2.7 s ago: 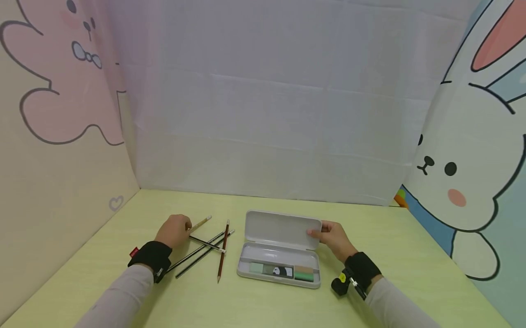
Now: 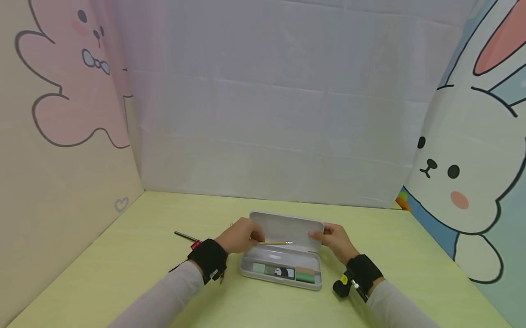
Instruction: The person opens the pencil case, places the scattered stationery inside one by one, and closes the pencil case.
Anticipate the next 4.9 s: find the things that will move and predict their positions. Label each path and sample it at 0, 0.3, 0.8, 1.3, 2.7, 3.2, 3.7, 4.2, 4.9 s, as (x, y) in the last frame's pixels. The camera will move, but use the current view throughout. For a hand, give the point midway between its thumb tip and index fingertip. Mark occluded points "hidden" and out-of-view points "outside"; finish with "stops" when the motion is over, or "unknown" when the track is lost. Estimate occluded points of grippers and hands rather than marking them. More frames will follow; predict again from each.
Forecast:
yellow pencil: (262, 243) (272, 246) (281, 254) stops
black pencil with white tip: (192, 239) (192, 239) (192, 239) (192, 239) (192, 239) (192, 239) (203, 240) (203, 241) (213, 239)
left hand: (259, 243) (269, 248) (278, 254) (281, 254) (233, 238) (203, 240) (199, 241) (198, 244) (207, 241)

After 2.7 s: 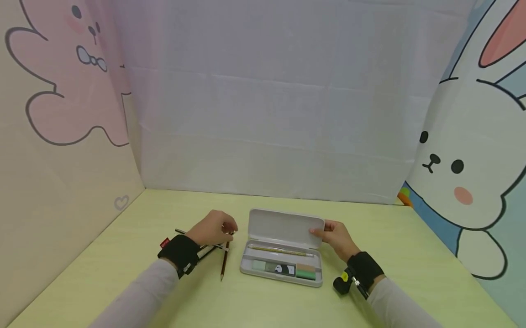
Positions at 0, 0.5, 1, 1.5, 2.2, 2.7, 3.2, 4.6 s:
black pencil with white tip: (198, 239) (198, 239) (202, 239) (203, 240) (213, 238) (237, 234) (262, 238) (284, 254)
left hand: (233, 235) (204, 237) (199, 239) (199, 242) (208, 239) (232, 238) (255, 241) (279, 255)

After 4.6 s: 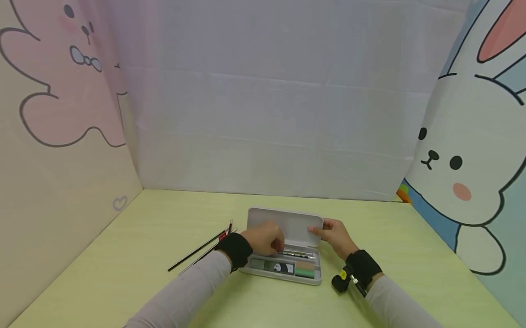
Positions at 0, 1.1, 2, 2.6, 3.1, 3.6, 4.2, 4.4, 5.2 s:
red pencil: (230, 228) (230, 228) (228, 254) (230, 253) (228, 244) (225, 239) (230, 238) (242, 239) (276, 243)
left hand: (278, 254) (241, 234) (226, 246) (228, 254) (226, 248) (223, 241) (231, 238) (239, 238) (271, 245)

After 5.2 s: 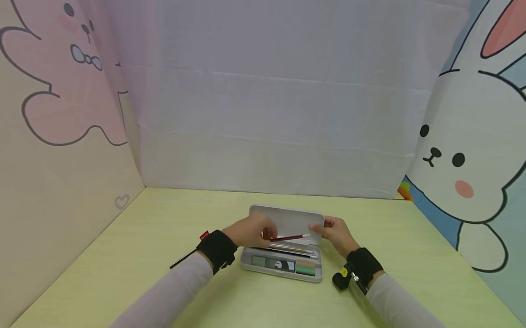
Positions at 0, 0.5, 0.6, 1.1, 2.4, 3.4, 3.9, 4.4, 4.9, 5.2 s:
red pencil: (274, 240) (282, 247) (282, 248) (285, 251) hidden hidden hidden hidden hidden hidden
black pencil with white tip: (231, 234) (231, 234) (231, 234) (231, 234) (231, 234) (214, 249) (214, 246) (214, 240) (226, 238) (234, 235)
left hand: (271, 243) (279, 248) (278, 248) (279, 251) (236, 238) (213, 250) (211, 248) (213, 243) (225, 240) (231, 237)

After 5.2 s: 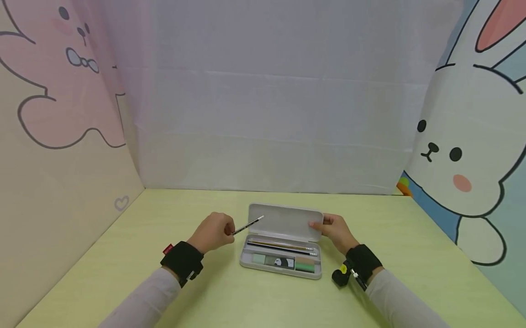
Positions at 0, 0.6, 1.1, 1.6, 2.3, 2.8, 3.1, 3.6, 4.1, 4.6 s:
black pencil with white tip: (233, 234) (249, 231) (267, 234) (281, 237) (285, 246) (285, 251) (284, 254) (280, 254) stops
left hand: (231, 236) (246, 235) (263, 237) (276, 240) (281, 248) (281, 250) (281, 250) (272, 245) (231, 238) (210, 240)

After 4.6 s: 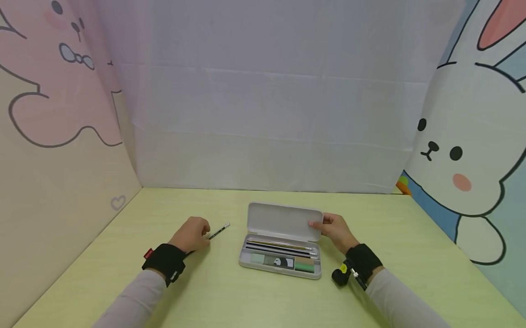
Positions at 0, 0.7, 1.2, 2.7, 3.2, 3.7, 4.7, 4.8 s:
black pencil with white tip: (200, 245) (200, 243) (207, 234) (269, 230) (283, 237) (284, 243) (281, 249) (281, 249)
left hand: (208, 237) (199, 245) (205, 239) (266, 233) (279, 239) (279, 244) stops

